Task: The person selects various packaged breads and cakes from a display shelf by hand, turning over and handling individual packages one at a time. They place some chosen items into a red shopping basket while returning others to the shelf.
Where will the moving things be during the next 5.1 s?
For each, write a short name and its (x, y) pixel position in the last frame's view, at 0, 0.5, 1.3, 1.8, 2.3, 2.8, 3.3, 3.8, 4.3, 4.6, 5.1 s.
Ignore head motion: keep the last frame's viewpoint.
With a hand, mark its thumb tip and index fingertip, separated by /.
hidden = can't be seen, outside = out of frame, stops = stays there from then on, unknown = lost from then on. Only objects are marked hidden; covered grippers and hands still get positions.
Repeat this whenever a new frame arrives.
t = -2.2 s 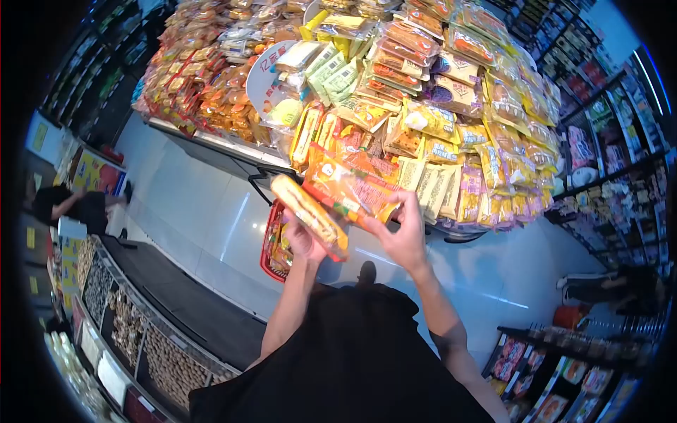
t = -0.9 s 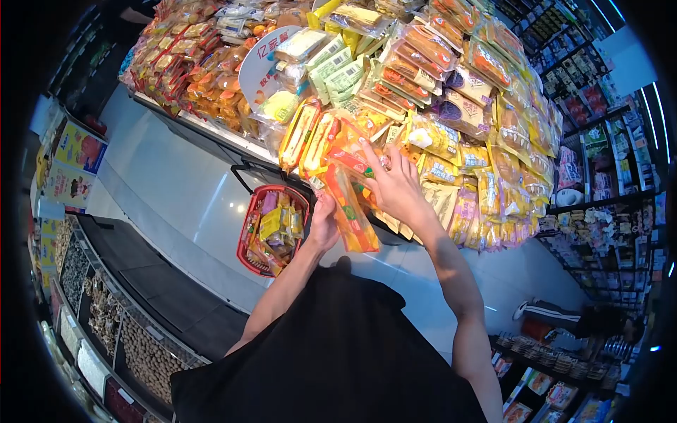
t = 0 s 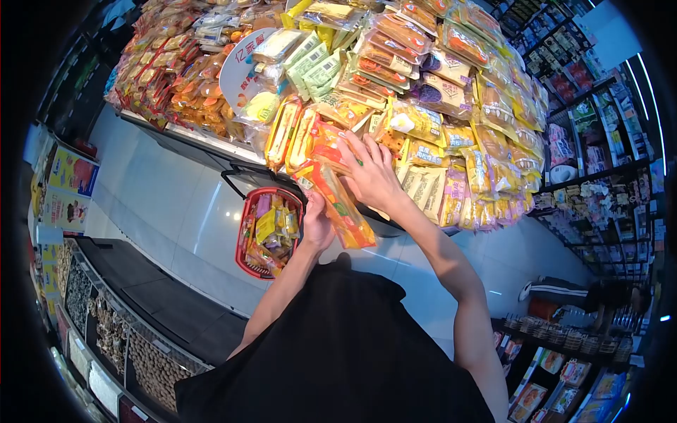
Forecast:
orange-red long bread packet: (341, 151) (353, 163) stops
orange-red long bread packet: (336, 204) (335, 195) (446, 167) (368, 124) (360, 111) (353, 112) (345, 114) stops
small yellow cake packet: (415, 122) (415, 122) (415, 122) (415, 122) (415, 122) (415, 122) (415, 122) (412, 121) (395, 124) (383, 137) (383, 119)
left hand: (314, 193)/(331, 178) (308, 184)/(333, 170) (338, 180)/(341, 185) (342, 170)/(349, 181) (345, 178)/(347, 179) (350, 181)/(349, 177) (348, 186)/(341, 174) (351, 185)/(339, 175) stops
right hand: (349, 178)/(343, 142) (344, 217)/(348, 165) (439, 175)/(463, 143) (365, 126)/(388, 109) (333, 144)/(362, 114) (341, 158)/(333, 129) (350, 161)/(352, 124) (413, 140)/(412, 105) (399, 113)/(413, 104) (388, 114)/(400, 113) (377, 112)/(408, 99)

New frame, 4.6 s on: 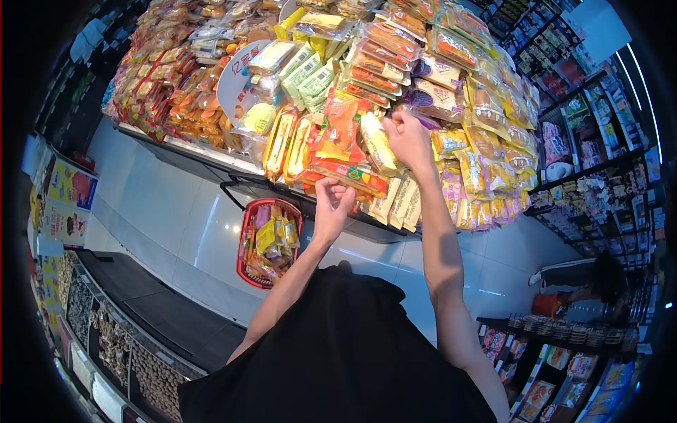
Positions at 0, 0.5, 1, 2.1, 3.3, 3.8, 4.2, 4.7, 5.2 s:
small yellow cake packet: (378, 143) (377, 125) (376, 125) (368, 130) stops
left hand: (350, 191)/(337, 181) (353, 190)/(338, 181) (352, 189)/(339, 180) (350, 195)/(339, 184) (340, 191)/(329, 190) (328, 194)/(328, 195) (289, 254)/(291, 254) (254, 332)/(255, 336) (220, 328)/(223, 329)
right hand: (382, 121)/(394, 119) (371, 119)/(400, 105) (383, 144)/(389, 110) (370, 149)/(377, 114) (351, 181)/(329, 140) (354, 180)/(346, 130) (328, 249)/(320, 231) (310, 269)/(308, 260) (280, 279)/(283, 272)

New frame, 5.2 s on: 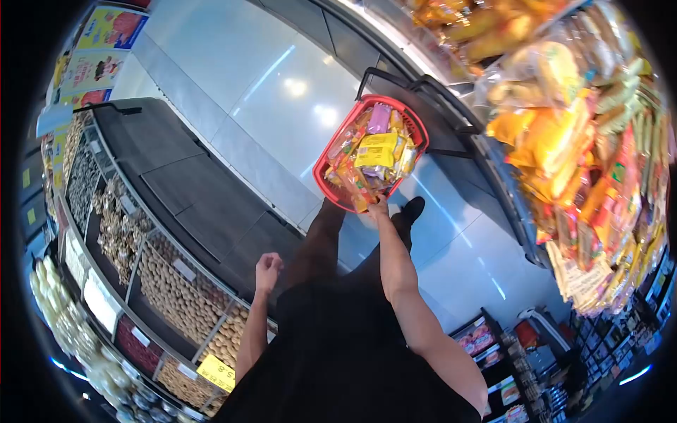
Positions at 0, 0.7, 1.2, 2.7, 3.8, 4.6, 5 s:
orange-red long bread packet: (357, 187) (341, 233) (568, 366) (633, 277) hidden (622, 253) (622, 253)
orange-red long bread packet: hidden hidden hidden hidden (339, 157) (467, 280) (591, 336)
left hand: (277, 258)/(279, 257) (307, 212)/(317, 216) (562, 327)/(569, 299) (572, 273)/(563, 260) (335, 163)/(335, 166) (427, 279)/(451, 236) (573, 306)/(567, 297)
right hand: (365, 203)/(370, 195) (360, 237)/(360, 241) (523, 366)/(576, 333) (601, 294)/(636, 276) (477, 300)/(482, 291) (509, 322)/(517, 286) (593, 369)/(602, 337)

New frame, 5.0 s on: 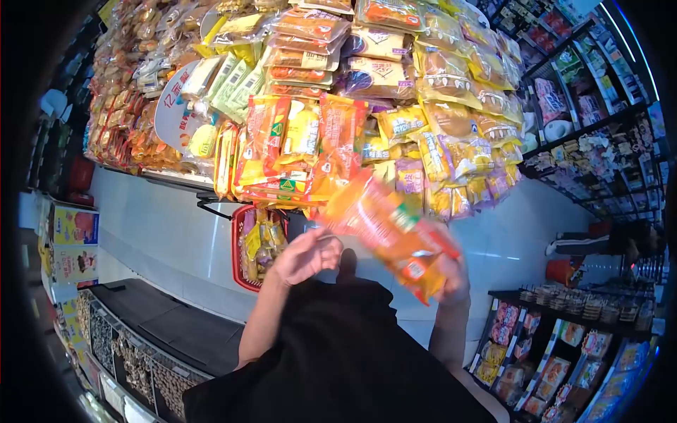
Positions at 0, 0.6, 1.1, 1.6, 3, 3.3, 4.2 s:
orange-red long bread packet: (389, 233) (379, 139) (379, 141) (375, 136) (381, 143) stops
left hand: (307, 233)/(334, 230) (318, 195)/(348, 181) (312, 198)/(340, 183) (311, 208)/(348, 201) (298, 251)/(315, 250) (270, 261)/(281, 262) (229, 283)/(230, 283)
right hand: (435, 258)/(415, 217) (385, 168)/(401, 140) (370, 183)/(387, 139) (384, 180)/(373, 134) (326, 280)/(335, 277) (303, 287)/(319, 289) (262, 282)/(259, 278)

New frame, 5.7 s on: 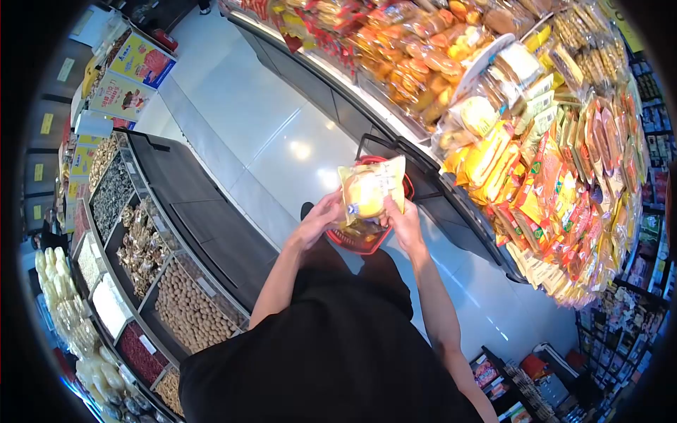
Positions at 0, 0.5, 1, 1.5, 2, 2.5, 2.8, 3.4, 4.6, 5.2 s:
pale yellow round bread packet: (371, 190) (268, 155) (288, 177) (392, 243) (480, 288) (551, 300) (574, 285) (647, 197) (640, 111) hidden
left hand: (338, 205)/(345, 199) (236, 168)/(247, 145) (245, 197)/(266, 163) (372, 268)/(387, 245) (484, 298)/(466, 299) (560, 301)/(547, 306) (582, 288)/(573, 293) (556, 278)/(551, 270) (508, 275)/(505, 265) (414, 256)/(414, 250)
right hand: (382, 202)/(379, 202) (267, 172)/(268, 169) (311, 179)/(300, 165) (431, 256)/(415, 233) (511, 315)/(513, 285) (544, 335)/(579, 307) (586, 318)/(614, 292) (641, 206)/(656, 184) (639, 125)/(643, 103) unknown

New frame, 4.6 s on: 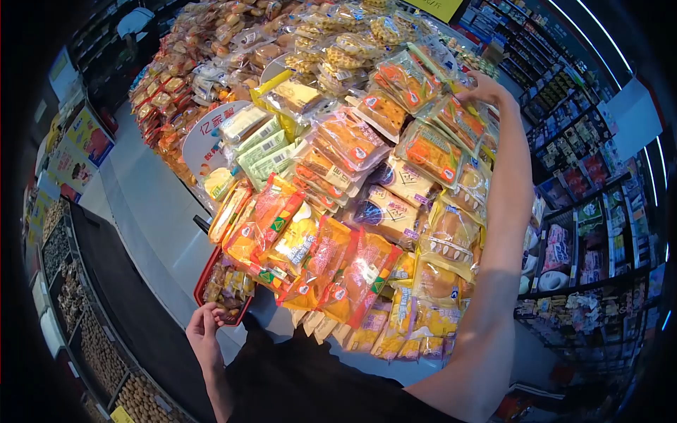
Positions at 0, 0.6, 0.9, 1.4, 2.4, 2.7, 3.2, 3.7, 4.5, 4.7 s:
bunch of yellow cake packets: hidden hidden (204, 276) (225, 272) (194, 278) (168, 285) (212, 330) (236, 340) (181, 276) (210, 289)
left hand: (208, 309)/(215, 303) (168, 295)/(174, 293) (171, 302)/(175, 303) (172, 321)/(176, 324) (163, 286)/(166, 286) (173, 282)/(184, 282) (215, 320)/(237, 318) (229, 332)/(256, 317) (168, 261)/(208, 255) (194, 285)/(233, 253)
right hand: (457, 98)/(467, 70) (427, 64)/(423, 44) (179, 320)/(175, 293) (224, 281)/(242, 269) (197, 282)/(206, 274) (167, 299)/(173, 276) (196, 358)/(215, 328) (240, 379)/(243, 337) (178, 322)/(201, 267) (207, 328)/(272, 274)

